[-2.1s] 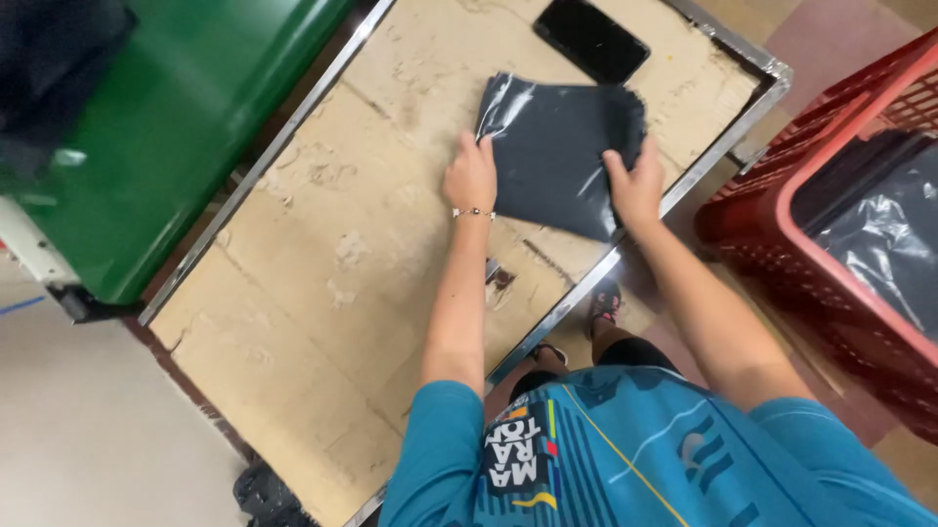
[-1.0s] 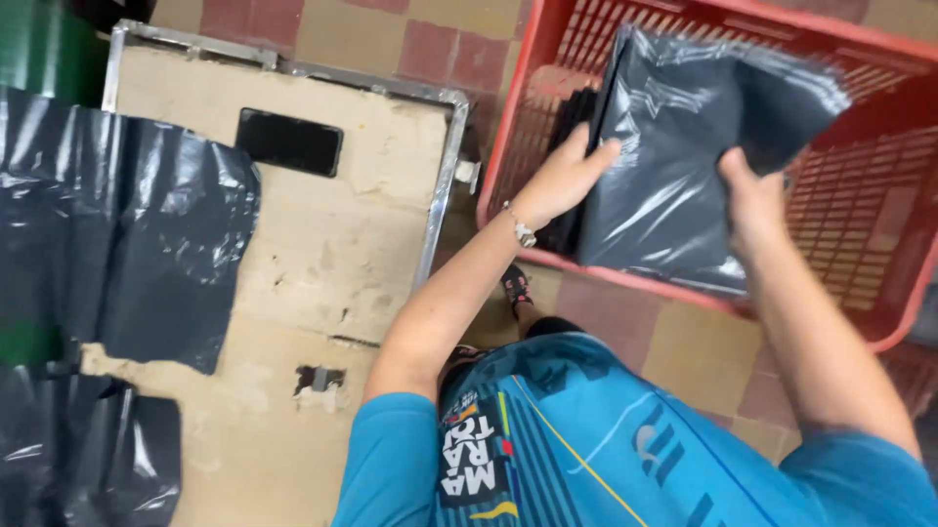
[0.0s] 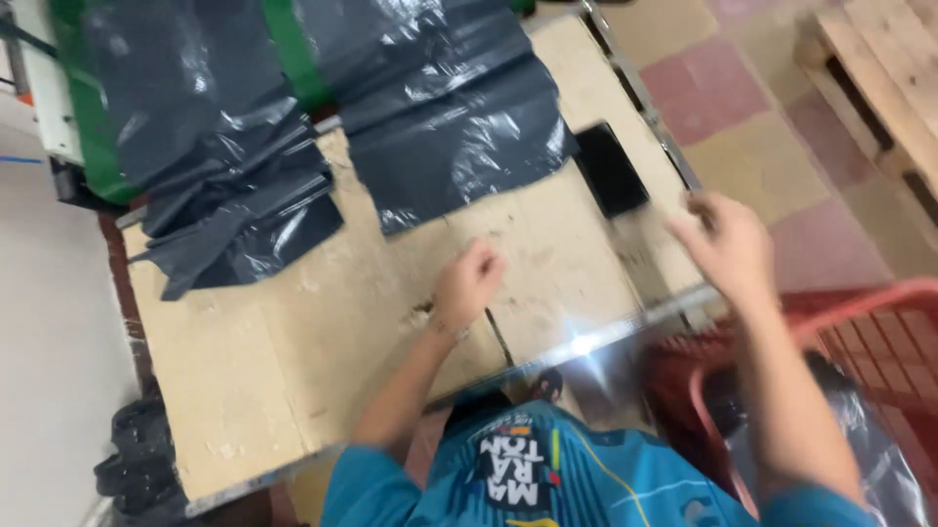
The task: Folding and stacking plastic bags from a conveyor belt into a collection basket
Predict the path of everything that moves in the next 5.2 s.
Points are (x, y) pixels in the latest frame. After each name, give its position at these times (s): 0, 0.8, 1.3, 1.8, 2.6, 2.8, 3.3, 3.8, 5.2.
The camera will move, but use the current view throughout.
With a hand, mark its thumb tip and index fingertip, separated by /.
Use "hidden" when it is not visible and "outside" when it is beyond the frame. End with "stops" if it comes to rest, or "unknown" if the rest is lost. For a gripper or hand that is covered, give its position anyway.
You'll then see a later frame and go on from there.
bunch of black plastic bags: (437, 102) (407, 67) (429, 125) (448, 206) (521, 298) (489, 203) (472, 177) (458, 173) (535, 239)
left hand: (497, 263)/(487, 268) (447, 286)/(449, 288) (468, 246)/(475, 251) (399, 325)/(400, 334) (362, 416)/(379, 393) (359, 233)/(353, 210) (381, 171)/(360, 141) (450, 184)/(451, 162) (464, 212)/(489, 261)
right hand: (670, 220)/(683, 202) (488, 115)/(503, 80) (507, 132)/(510, 117) (553, 273)/(566, 256) (811, 232)/(797, 224) (587, 96)/(605, 95) (485, 59)/(515, 36) (477, 64)/(477, 35) (572, 313)/(572, 332)

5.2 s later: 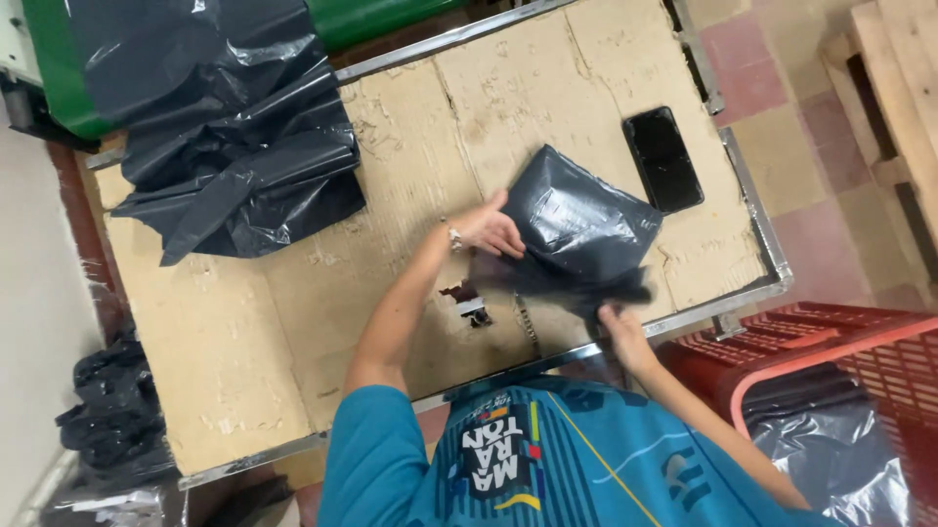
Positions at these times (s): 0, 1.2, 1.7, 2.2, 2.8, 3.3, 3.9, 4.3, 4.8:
bunch of black plastic bags: (579, 227) (600, 214) stops
bunch of black plastic bags: (227, 117) (256, 75) (250, 109) (243, 149) (309, 225) (308, 223) (293, 220) stops
left hand: (504, 188)/(521, 243) (301, 357)/(305, 351) (336, 278)/(344, 275) (357, 211)/(338, 184) (217, 313)/(181, 295) (330, 312)/(332, 310) (316, 280)/(318, 276) (351, 365)/(319, 323) (346, 364)/(358, 348)
right hand: (601, 306)/(596, 324) (380, 117)/(387, 126) unknown

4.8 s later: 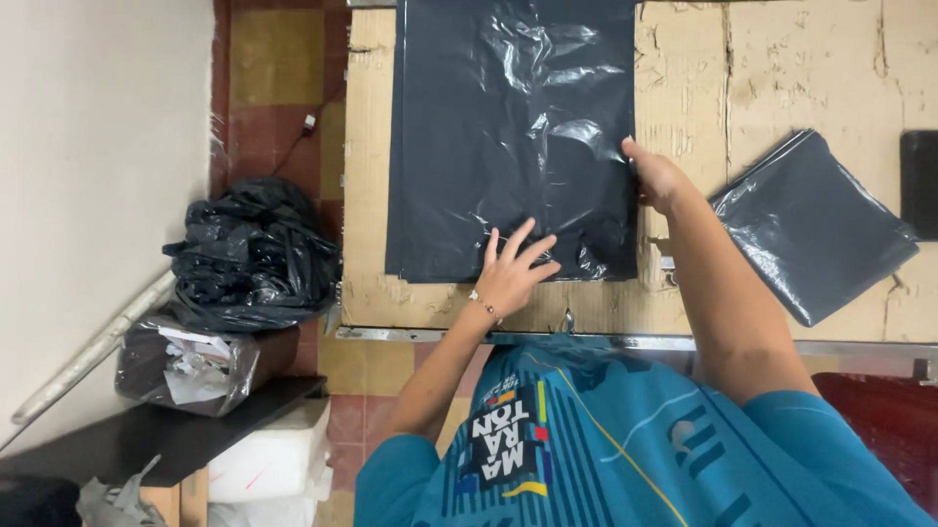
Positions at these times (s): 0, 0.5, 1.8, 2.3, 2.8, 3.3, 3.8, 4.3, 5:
bunch of black plastic bags: (513, 135) (543, 106) (551, 160) (553, 167) (551, 214) (569, 223) (593, 260) (607, 237) (767, 252)
left hand: (531, 280)/(555, 268) (454, 259)/(463, 241) (428, 60)/(422, 73) (552, 133)/(545, 112) (407, 159)/(448, 162) (516, 305)/(501, 276) (575, 261)/(568, 268) (563, 196)/(542, 185) (743, 192)/(737, 175)
right hand: (619, 137)/(627, 158) (630, 173)/(661, 120) (647, 59)/(648, 59) (604, 45)/(609, 4) (659, 232)/(652, 227) (653, 269)/(642, 249) (572, 335)/(557, 308) (623, 295)/(613, 295) (795, 277)/(812, 271)

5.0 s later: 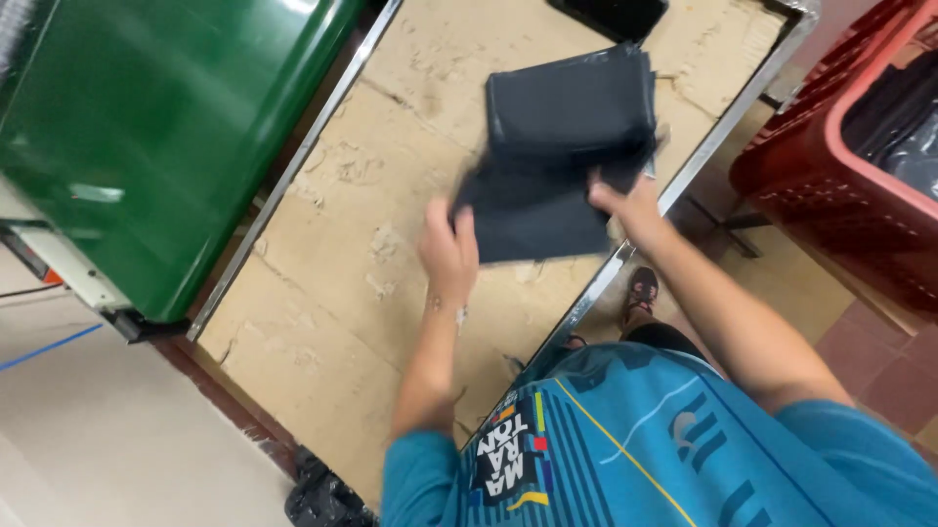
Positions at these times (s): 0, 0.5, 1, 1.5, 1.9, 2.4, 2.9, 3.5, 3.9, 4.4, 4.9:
bunch of black plastic bags: (569, 102) (566, 118) (876, 41) outside outside outside stops
bunch of black plastic bags: (539, 208) (572, 127) (937, 30) outside outside hidden hidden hidden hidden hidden hidden
bunch of black plastic bags: hidden hidden (345, 9) (345, 9) (345, 9) (345, 9) outside (322, 30) (482, 106) (594, 181) (528, 87)
left hand: (467, 212)/(452, 205) (511, 124)/(487, 126) (908, 0)/outside outside (883, 187)/(846, 179) (654, 199)/(637, 210) (424, 308)/(429, 314) (482, 186)/(486, 184) (392, 237)/(411, 200) (559, 376)/(542, 343) (421, 276)/(388, 215)
right hand: (582, 192)/(593, 167) (617, 116)/(648, 74) outside outside outside (876, 49)/outside outside outside (595, 13)/(569, 5) (787, 102)/(755, 103) outside

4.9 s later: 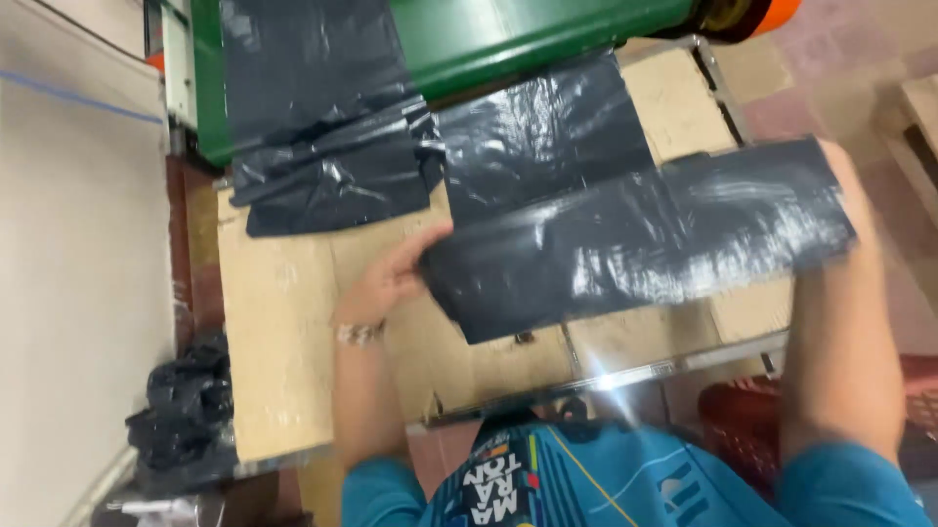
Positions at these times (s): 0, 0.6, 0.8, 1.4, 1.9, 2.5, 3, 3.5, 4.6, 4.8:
bunch of black plastic bags: (608, 220) (563, 177) (555, 176) (559, 231) (561, 233) (570, 275) (562, 288) (581, 287) (612, 299) (601, 303)
left hand: (429, 284)/(443, 224) (478, 262)/(462, 275) (487, 296)/(470, 299) (493, 344)/(479, 334) (555, 290)/(544, 248) (549, 263)/(553, 236) (445, 286)/(443, 270) (544, 297)/(527, 257) (539, 298)/(527, 302) (530, 305)/(513, 285)
right hand: (788, 197)/(786, 189) (634, 131)/(666, 121) (642, 207)/(675, 189) (674, 287)/(683, 258) (589, 151)/(589, 115) (634, 188)/(631, 176) (654, 315)/(646, 295) (567, 270)/(571, 230) (665, 353)/(670, 352) (602, 298)/(623, 284)

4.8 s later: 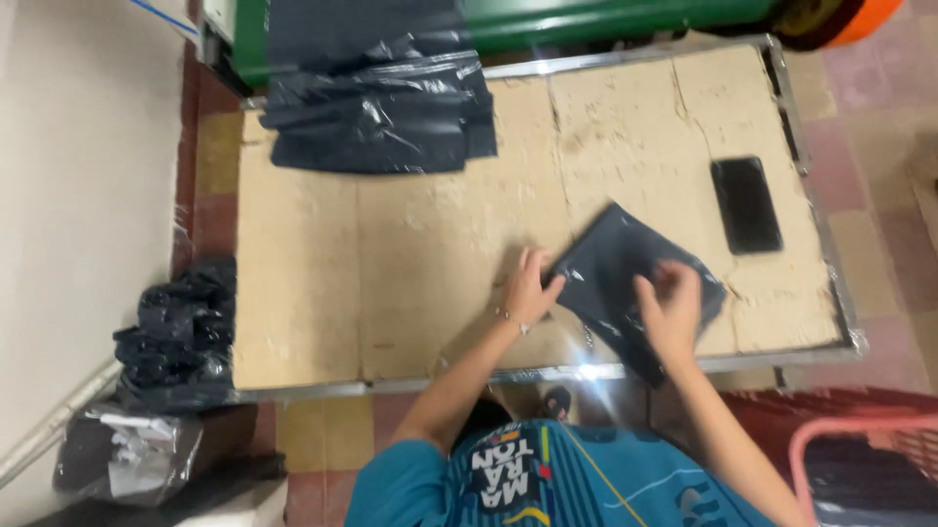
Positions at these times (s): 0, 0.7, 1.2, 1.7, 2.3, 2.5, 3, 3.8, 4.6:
bunch of black plastic bags: (378, 88) (333, 46) (306, 74) (354, 158) (373, 229) (389, 241) (383, 249) (371, 263) (407, 262)
left hand: (560, 276)/(547, 254) (371, 232)/(372, 229) (351, 204)/(367, 188) (294, 260)/(298, 269) (347, 223)/(359, 191) (344, 252)/(349, 234) (387, 342)/(348, 295) (434, 383)/(422, 360) (418, 376)/(422, 352)
right hand: (640, 278)/(664, 268) (427, 109)/(466, 82) (431, 123)/(462, 110) (445, 249)/(479, 210) (453, 238)/(459, 183) (447, 258)/(447, 251) (500, 293)/(510, 289) (458, 286)/(485, 273) (525, 261)/(539, 252)

